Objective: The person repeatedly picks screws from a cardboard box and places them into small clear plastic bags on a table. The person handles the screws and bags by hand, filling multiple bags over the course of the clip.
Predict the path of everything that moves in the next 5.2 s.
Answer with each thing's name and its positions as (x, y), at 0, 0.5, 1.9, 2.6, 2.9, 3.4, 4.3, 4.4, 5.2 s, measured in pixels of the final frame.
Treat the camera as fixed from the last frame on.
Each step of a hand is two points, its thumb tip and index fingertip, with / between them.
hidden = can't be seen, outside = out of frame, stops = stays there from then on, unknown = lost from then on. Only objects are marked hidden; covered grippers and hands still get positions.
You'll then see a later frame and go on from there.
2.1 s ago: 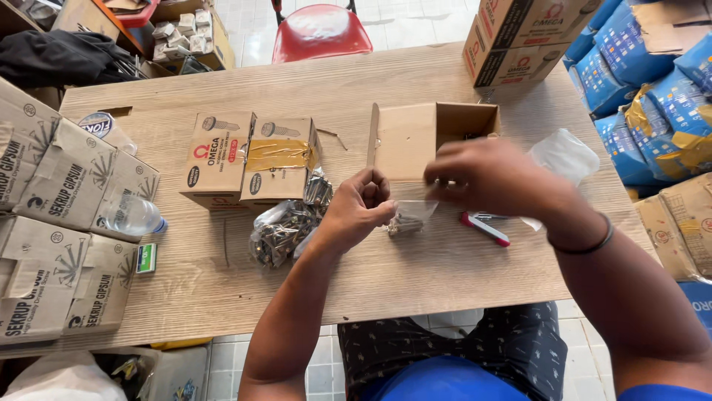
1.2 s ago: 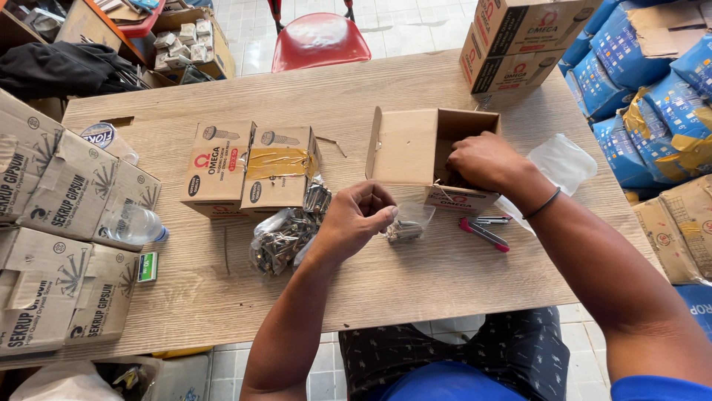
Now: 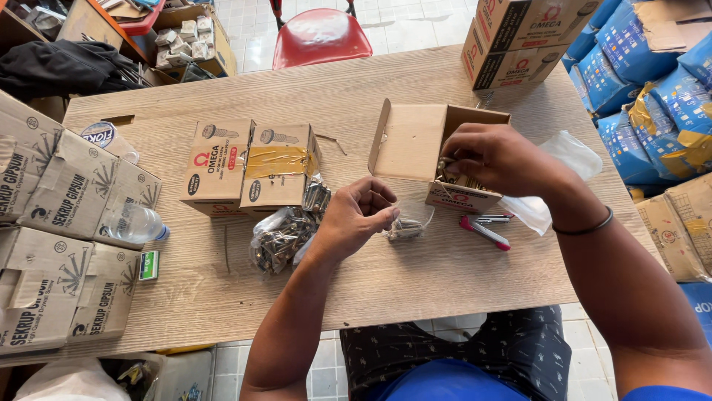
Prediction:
small clear plastic bag of screws: (408, 223) (408, 225) (404, 226) (403, 226) (403, 226) (403, 224) (413, 217) (419, 208) (445, 214)
pinch of metal screws: (444, 166) (401, 187) (411, 211) hidden hidden hidden hidden hidden hidden
left hand: (396, 213)/(395, 200) (401, 214)/(405, 200) (400, 209)/(403, 190) (402, 208)/(391, 198) (401, 206)/(389, 197) (401, 205)/(390, 196) (410, 204)/(402, 210) (415, 195)/(410, 201) (431, 191)/(431, 202)
right hand: (449, 170)/(442, 162) (398, 198)/(398, 193) (418, 219)/(415, 217) (412, 216)/(418, 219) (422, 219)/(426, 220) (415, 211)/(420, 214) (421, 201)/(417, 210) (443, 190)/(432, 181) (458, 176)/(448, 175)

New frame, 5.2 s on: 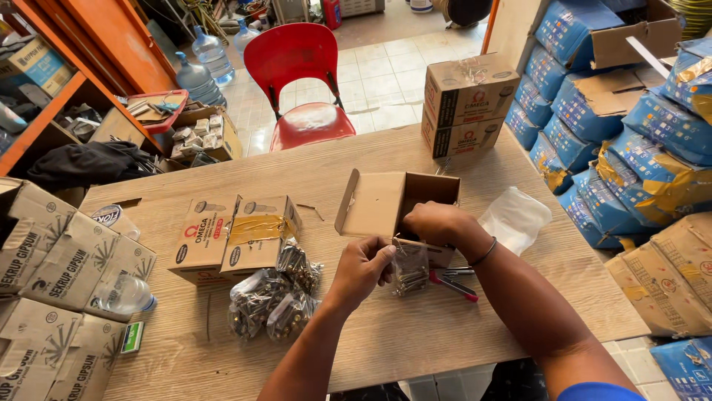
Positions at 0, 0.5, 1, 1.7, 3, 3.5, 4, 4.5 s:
pinch of metal screws: hidden hidden hidden hidden (418, 221) (416, 249) (410, 260) hidden
right hand: (425, 234)/(417, 235) (428, 243)/(422, 237) (428, 232)/(424, 231) (426, 219)/(421, 225) (418, 225)/(413, 218) (426, 253)/(422, 247) (411, 264)/(411, 268) (422, 257)/(424, 269)

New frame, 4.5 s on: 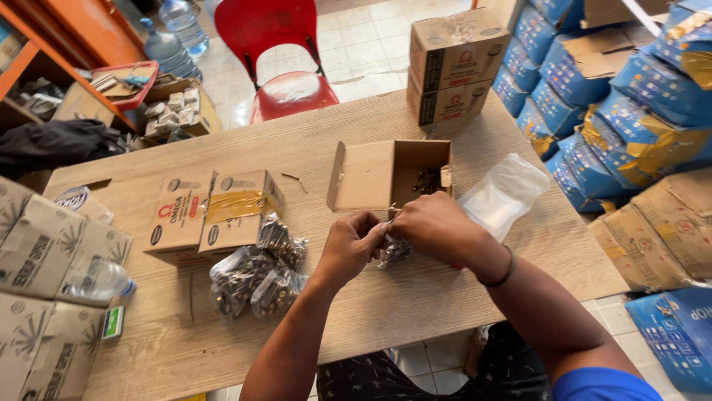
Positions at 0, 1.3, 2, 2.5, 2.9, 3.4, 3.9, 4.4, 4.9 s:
small clear plastic bag of screws: (393, 250) (388, 244) (386, 245) (383, 244) (387, 242) (379, 240) stops
left hand: (387, 226)/(387, 234) (379, 220)/(380, 228) (377, 219)/(377, 226) (374, 219)/(374, 225) (377, 222)/(376, 229) (365, 218)/(365, 228) (371, 228)/(366, 218) stops
right hand: (409, 228)/(411, 240) (412, 237)/(400, 243) (407, 261)/(397, 256) (398, 256)/(400, 254) (394, 224)/(393, 215) (419, 210)/(412, 194) (426, 191)/(421, 187) stops

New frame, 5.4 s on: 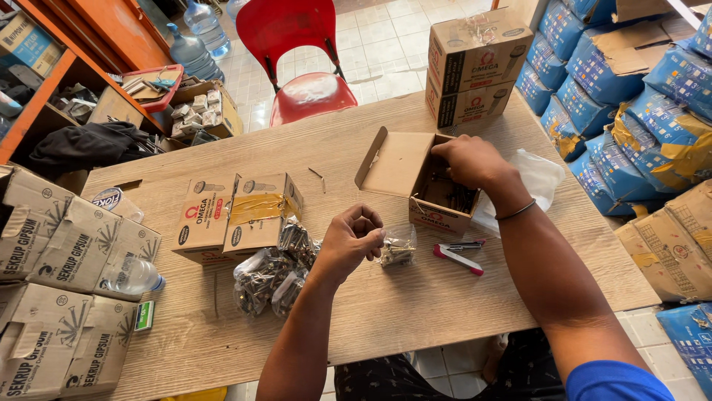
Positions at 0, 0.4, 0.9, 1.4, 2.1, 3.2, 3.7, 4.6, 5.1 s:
right hand: (450, 170)/(437, 159) (444, 175)/(435, 168) (456, 190)/(447, 180) (451, 197)/(448, 189) (456, 174)/(451, 173) (455, 167)/(447, 165) (450, 154)/(448, 162) (446, 177)/(440, 176) (449, 182)/(440, 182)

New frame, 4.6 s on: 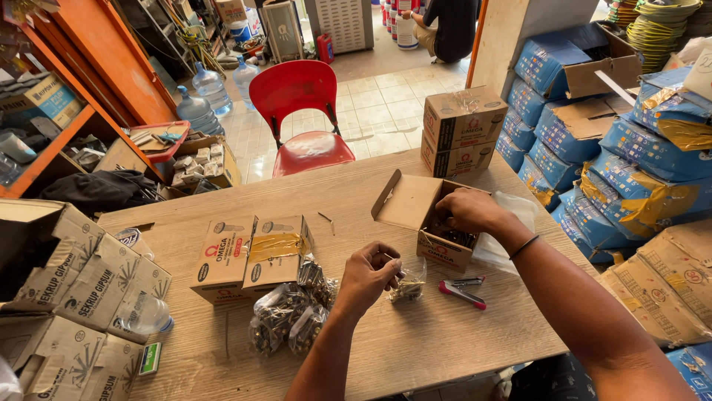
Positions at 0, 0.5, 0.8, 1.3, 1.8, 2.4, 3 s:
pinch of metal screws: hidden hidden hidden (426, 221) (414, 243) (399, 270) hidden
right hand: (446, 219)/(440, 219) (448, 225)/(440, 226) (448, 222)/(444, 225) (437, 212)/(431, 215) (419, 242)/(416, 239) (416, 272)/(408, 276) (411, 270)/(403, 278)

